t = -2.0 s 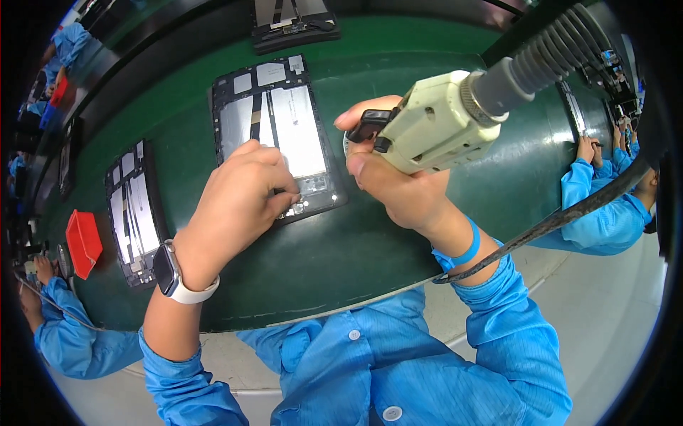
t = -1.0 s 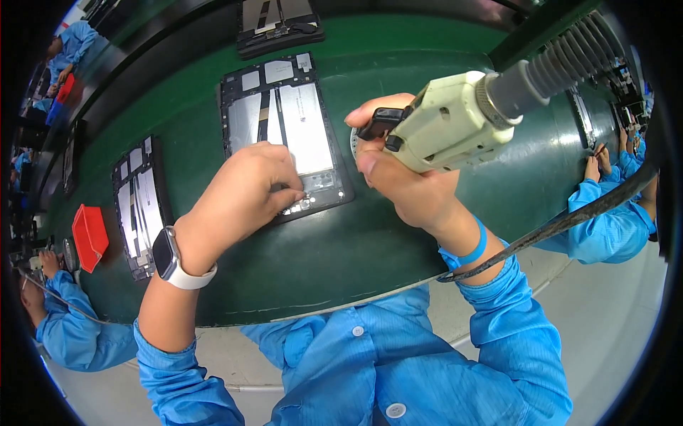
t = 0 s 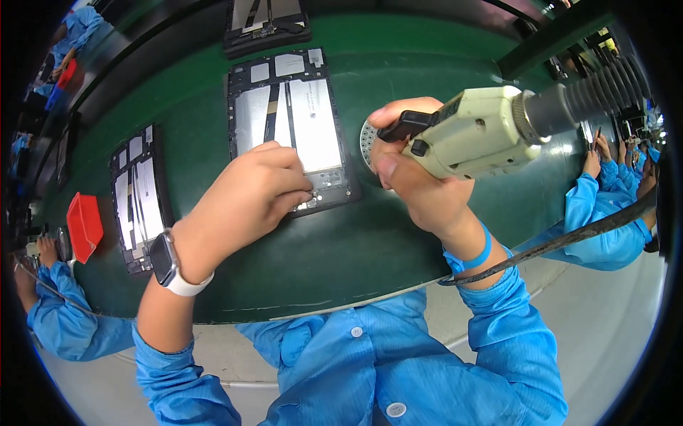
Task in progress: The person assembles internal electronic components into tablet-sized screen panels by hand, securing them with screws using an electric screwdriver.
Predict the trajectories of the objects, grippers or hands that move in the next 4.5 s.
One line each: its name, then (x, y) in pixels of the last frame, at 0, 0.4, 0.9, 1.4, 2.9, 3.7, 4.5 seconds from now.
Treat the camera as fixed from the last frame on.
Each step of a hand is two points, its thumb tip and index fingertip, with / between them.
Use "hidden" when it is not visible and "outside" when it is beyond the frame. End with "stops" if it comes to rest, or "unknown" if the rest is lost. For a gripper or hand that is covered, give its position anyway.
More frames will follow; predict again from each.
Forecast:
cream electric screwdriver: (470, 135) (483, 138) (376, 96) stops
black tablet panel with silver back: (290, 133) (289, 133) (284, 132) (273, 134) (236, 154) (103, 87) (103, 87)
black tablet panel with silver back: (265, 18) (265, 18) (265, 18) (265, 18) (265, 18) (265, 18) (208, 67)
left hand: (293, 207)/(299, 187) (287, 225)/(260, 165) (281, 216)/(258, 176) (287, 216)/(261, 173) (245, 237)/(227, 200) (94, 128)/(83, 127) (176, 97)/(178, 97)
right hand: (385, 157)/(381, 111) (392, 158)/(383, 111) (351, 200)/(355, 184) (335, 208)/(323, 196) (340, 220)/(329, 197) (354, 197)/(362, 188) (364, 191)/(376, 175)

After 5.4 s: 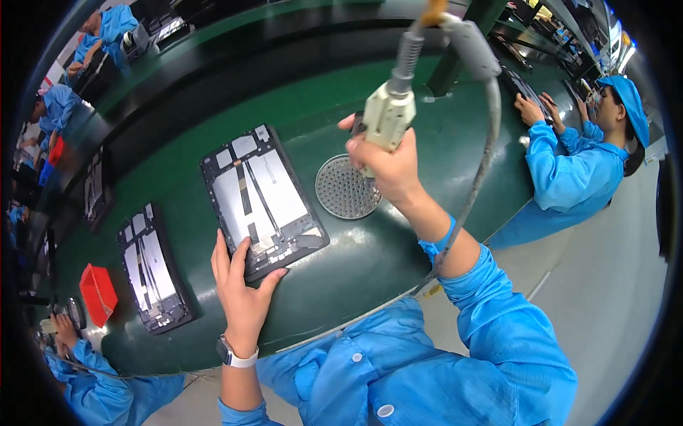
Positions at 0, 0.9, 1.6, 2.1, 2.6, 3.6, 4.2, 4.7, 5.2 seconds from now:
cream electric screwdriver: (385, 122) (392, 122) (392, 168) (377, 164) (365, 172) (416, 114) (411, 113) stops
left hand: (280, 274)/(246, 241) (287, 269)/(272, 243) (321, 257)/(320, 245) (317, 253)/(312, 237) (315, 260)/(313, 239) (312, 265)/(312, 248) (312, 265)/(312, 248) (293, 254)/(290, 241) (292, 251)/(289, 242)
right hand: (348, 143)/(340, 130) (356, 141)/(351, 126) (342, 196)/(336, 171) (314, 198)/(312, 180) (308, 199)/(304, 186) (374, 123)/(371, 113) (368, 124)/(367, 116) stops

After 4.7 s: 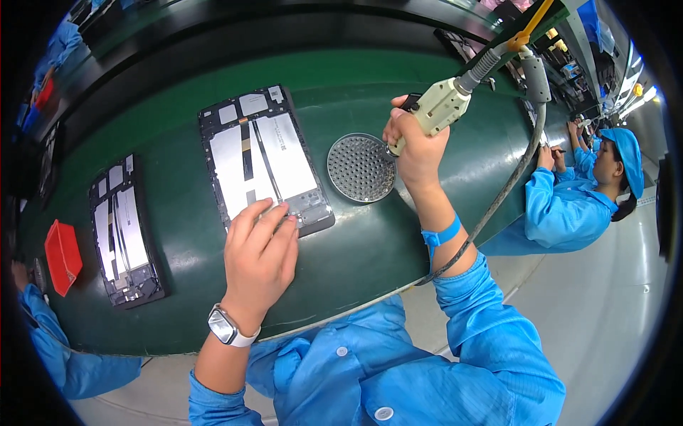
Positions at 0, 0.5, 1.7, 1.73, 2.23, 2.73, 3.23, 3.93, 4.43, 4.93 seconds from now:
cream electric screwdriver: (438, 110) (436, 108) (367, 159) (367, 159) (352, 172) (375, 136) (369, 101) stops
left hand: (289, 234)/(289, 220) (288, 231)/(287, 221) (290, 232)/(289, 219) (291, 232)/(289, 220) (292, 226)/(290, 217) (297, 243)/(292, 223) (295, 245)/(287, 225) (296, 245)/(289, 226) (297, 247)/(290, 228) (280, 251)/(273, 230)
right hand: (395, 111)/(395, 103) (394, 109)/(395, 101) (299, 186)/(294, 161) (299, 187)/(295, 163) (288, 197)/(286, 179) (311, 168)/(317, 128) (313, 237)/(308, 222) (315, 237)/(304, 222) (316, 236)/(304, 223) (332, 227)/(322, 219)

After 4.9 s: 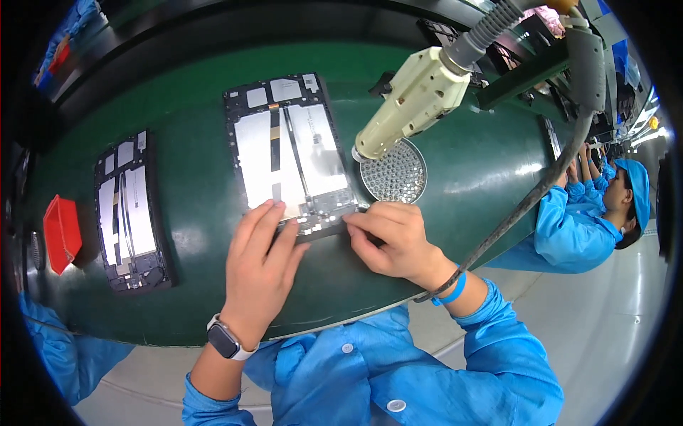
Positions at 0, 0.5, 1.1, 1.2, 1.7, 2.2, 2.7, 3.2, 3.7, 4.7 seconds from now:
cream electric screwdriver: (414, 99) (414, 99) (367, 94) (403, 95) (460, 104) (436, 91) (436, 91) (438, 92) (449, 96) (404, 145)
black tablet panel with silver back: (288, 157) (207, 48) (207, 36) stops
black tablet panel with silver back: (130, 211) (130, 211) (127, 213) (131, 209) (262, 164) (273, 145) (283, 135) stops
left hand: (299, 247)/(294, 226) (190, 100)/(186, 81) (116, 256)/(106, 246) (123, 258)/(114, 247) (247, 231)/(229, 214) (257, 199)/(240, 179) (296, 205)/(286, 175) (318, 208)/(321, 195) (321, 211)/(323, 197) (325, 208)/(324, 192)
right hand: (356, 227)/(347, 218) (365, 208)/(364, 198) (338, 150)/(352, 76) (359, 140)/(361, 82) (413, 104)/(411, 92) (398, 97)/(394, 87) (396, 96)/(394, 89) (399, 97)/(397, 88) (405, 103)/(403, 87) (339, 169)/(339, 146)

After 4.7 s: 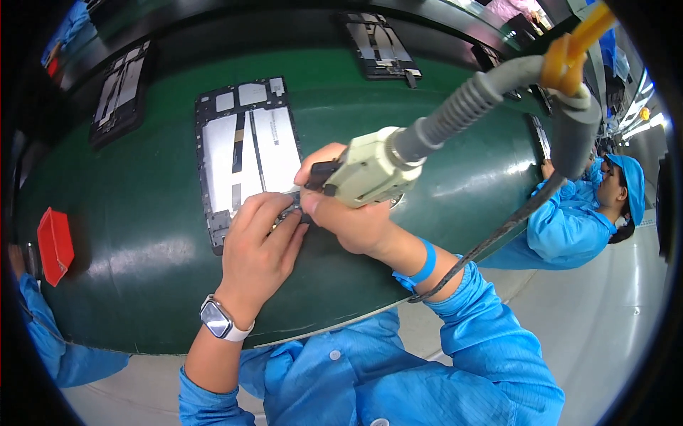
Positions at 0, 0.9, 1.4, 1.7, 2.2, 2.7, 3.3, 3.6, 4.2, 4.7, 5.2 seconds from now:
cream electric screwdriver: (371, 168) (433, 104) (430, 101) (439, 99) (421, 130) (421, 137) (383, 153) (366, 154) (360, 131) stops
left hand: (298, 228)/(295, 214) (291, 227)/(291, 212) (269, 242)/(259, 214) (273, 241)/(257, 210) (298, 239)/(292, 204) (298, 238)/(293, 215) (298, 234)/(294, 214) (298, 233)/(296, 210) (285, 237)/(274, 204) (286, 240)/(280, 209) (285, 243)/(281, 212)
right hand: (305, 195)/(303, 172) (387, 114)/(384, 97) (384, 114)/(383, 96) (390, 110)/(387, 89) (338, 158)/(332, 119) (341, 165)/(337, 128) (307, 188)/(303, 157) (299, 189)/(295, 158) (347, 214)/(367, 200) (310, 237)/(304, 218) (313, 229)/(305, 214)

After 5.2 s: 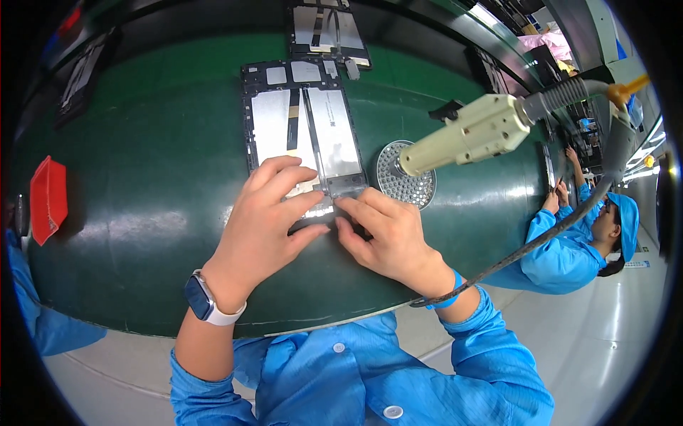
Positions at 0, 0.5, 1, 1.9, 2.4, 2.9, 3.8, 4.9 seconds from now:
black tablet panel with silver back: (303, 138) (303, 138) (302, 137) (155, 54) (155, 28) stops
black tablet panel with silver back: (328, 32) (328, 32) (328, 32) (328, 32) (328, 32) (302, 4) (345, 77) (387, 123)
left hand: (314, 231)/(318, 198) (306, 230)/(311, 191) (254, 227)/(221, 175) (106, 85)/(115, 79) (203, 39)/(198, 30) (241, 43)/(214, 28) (258, 119)/(247, 95) (295, 185)/(267, 155)
right hand: (345, 221)/(341, 203) (351, 226)/(341, 207) (331, 256)/(322, 240) (316, 238)/(312, 235) (318, 236)/(311, 230) (323, 236)/(319, 231) (341, 225)/(336, 222) (452, 141)/(452, 93)

